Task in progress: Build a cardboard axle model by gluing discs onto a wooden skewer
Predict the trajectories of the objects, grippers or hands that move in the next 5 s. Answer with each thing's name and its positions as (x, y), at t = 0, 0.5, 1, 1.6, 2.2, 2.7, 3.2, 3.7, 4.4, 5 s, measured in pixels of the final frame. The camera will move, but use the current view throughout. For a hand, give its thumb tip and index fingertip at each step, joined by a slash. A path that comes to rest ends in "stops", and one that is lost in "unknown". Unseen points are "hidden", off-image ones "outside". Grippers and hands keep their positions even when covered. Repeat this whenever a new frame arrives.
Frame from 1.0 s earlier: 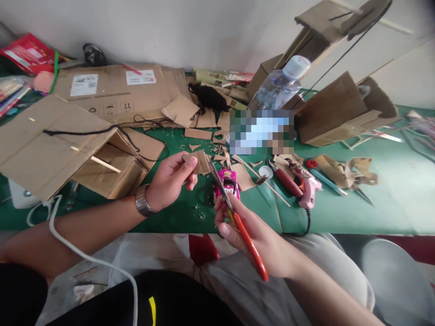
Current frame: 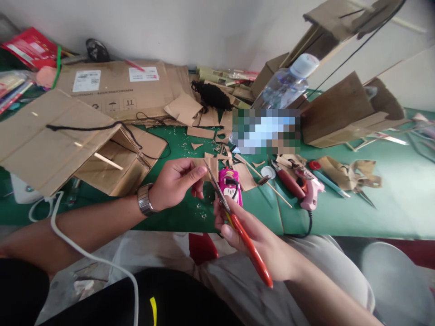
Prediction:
left hand: (211, 166)/(201, 183) (211, 167)/(202, 181) (210, 168)/(199, 184) (207, 168)/(199, 184) (209, 168)/(201, 183) (208, 167)/(201, 182) (207, 168)/(202, 182) (203, 160)/(196, 176) stops
right hand: (214, 227)/(215, 221) (214, 222)/(213, 220) (216, 219)/(212, 220) (211, 222)/(209, 221) (215, 212)/(209, 218) (214, 213)/(210, 218) (213, 213)/(209, 218) (219, 212)/(213, 217) (218, 209)/(212, 216) (217, 209)/(213, 218)

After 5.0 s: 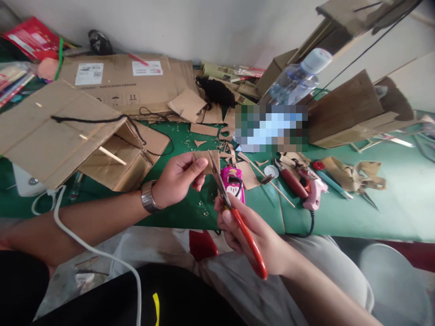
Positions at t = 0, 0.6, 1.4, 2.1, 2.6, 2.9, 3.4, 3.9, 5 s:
red-handled scissors: (235, 214) (240, 215) (239, 214) (240, 213) (239, 212) (238, 211) (237, 212) (236, 211) (238, 205)
small cardboard piece: (208, 161) (210, 164) (212, 165) (212, 165) (212, 164) (211, 165) (211, 166) (210, 167) (213, 178)
left hand: (210, 158)/(206, 173) (211, 160)/(202, 172) (213, 167)/(207, 177) (214, 168)/(209, 178) (214, 168)/(209, 178) (214, 168)/(207, 180) (213, 168)/(206, 180) (214, 167)/(206, 179) (216, 178)/(214, 190)
right hand: (221, 207)/(216, 216) (226, 210)/(222, 218) (225, 210)/(215, 212) (228, 206)/(214, 208) (225, 206)/(213, 206) (224, 205)/(216, 211) (222, 207)/(220, 214) (217, 209)/(217, 216) (223, 204)/(222, 215)

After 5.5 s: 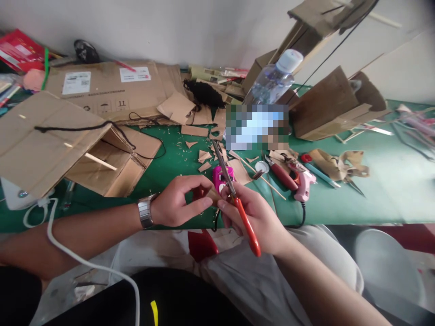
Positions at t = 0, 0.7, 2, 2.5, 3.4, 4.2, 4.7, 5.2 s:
red-handled scissors: (236, 197) (264, 193) (276, 199) (254, 189) (227, 190) (230, 197) (232, 195) (238, 194)
small cardboard piece: (213, 196) (199, 167) (203, 164) (221, 179) (210, 207) (215, 203) (216, 202) (213, 195)
left hand: (214, 200)/(211, 199) (202, 169)/(203, 165) (197, 168)/(201, 165) (221, 184)/(198, 179) (216, 202)/(226, 208) (215, 199)/(221, 203) (219, 201)/(225, 205) (214, 184)/(220, 182)
right hand: (211, 202)/(224, 205) (233, 192)/(242, 190) (243, 200)/(250, 194) (227, 192)/(244, 187) (220, 200)/(221, 191) (216, 208)/(218, 190) (211, 208)/(216, 187) (207, 208)/(223, 184)

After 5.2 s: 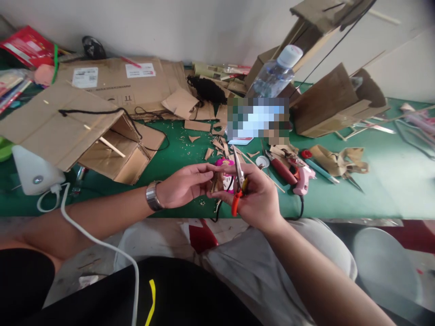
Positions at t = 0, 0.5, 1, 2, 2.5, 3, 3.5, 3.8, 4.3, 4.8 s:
red-handled scissors: (239, 182) (236, 183) (222, 185) (230, 183) (234, 184) (250, 180) (241, 183) (238, 185) (241, 187) (236, 181)
left hand: (217, 173)/(222, 173) (216, 176)/(219, 172) (217, 184)/(217, 179) (216, 185)/(216, 178) (221, 188)/(218, 182) (213, 186)/(222, 177) (214, 188)/(220, 178) (217, 192)/(217, 184) (217, 186)/(216, 183) (219, 185)/(212, 186)
right hand: (209, 195)/(225, 174) (212, 190)/(220, 171) (209, 193)/(212, 173) (207, 197)/(216, 174) (208, 202)/(218, 171) (215, 201)/(229, 171) (210, 204)/(222, 175) (210, 202)/(221, 175) (214, 196)/(221, 173) (209, 200)/(223, 169)

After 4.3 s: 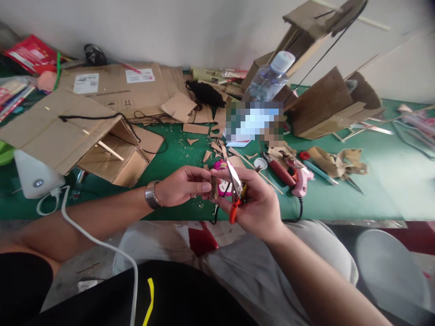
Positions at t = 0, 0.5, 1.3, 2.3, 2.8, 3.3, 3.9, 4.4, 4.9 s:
red-handled scissors: (237, 189) (233, 182) (244, 180) (245, 179) (247, 179) (244, 176) (252, 178) (258, 177) (246, 177)
small cardboard piece: (213, 188) (213, 187) (213, 180) (217, 179) (216, 183) (215, 181) stops
left hand: (214, 188)/(214, 185) (215, 187)/(210, 188) (216, 184)/(210, 181) (217, 192)/(221, 172) (216, 190)/(223, 178) (216, 180)/(212, 191) (215, 180)/(216, 187) (216, 182)/(213, 186) (218, 182)/(211, 192)
right hand: (212, 198)/(218, 175) (207, 202)/(220, 172) (212, 193)/(230, 173) (213, 190)/(232, 174) (215, 190)/(233, 174) (213, 187)/(231, 170) (213, 187)/(234, 172) (212, 188)/(234, 173) (210, 187)/(231, 172)

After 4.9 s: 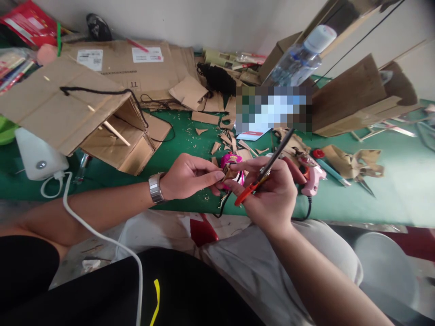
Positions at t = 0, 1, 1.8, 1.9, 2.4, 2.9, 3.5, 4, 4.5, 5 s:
red-handled scissors: (264, 172) (260, 172) (254, 188) (248, 190) (230, 197) (225, 195) (243, 178) (256, 181) (255, 172) (270, 179)
small cardboard piece: (228, 173) (225, 175) (211, 145) (209, 142) (210, 147) (210, 149) (216, 156) (224, 174) (219, 164) (221, 162)
left hand: (232, 176)/(222, 185) (222, 179)/(215, 184) (212, 139)/(203, 155) (208, 136)/(202, 153) (210, 143)/(206, 156) (212, 144)/(204, 158) (221, 146)/(206, 164) (228, 165)/(220, 184) (227, 157)/(213, 173) (224, 156)/(210, 170)
right hand: (221, 180)/(246, 165) (221, 184)/(245, 165) (240, 187)/(231, 183) (234, 192)/(225, 190) (216, 196)/(213, 200) (203, 192)/(211, 200) (218, 181)/(222, 176) (218, 182)/(227, 174) (228, 180)/(232, 168) (269, 187)/(267, 177)

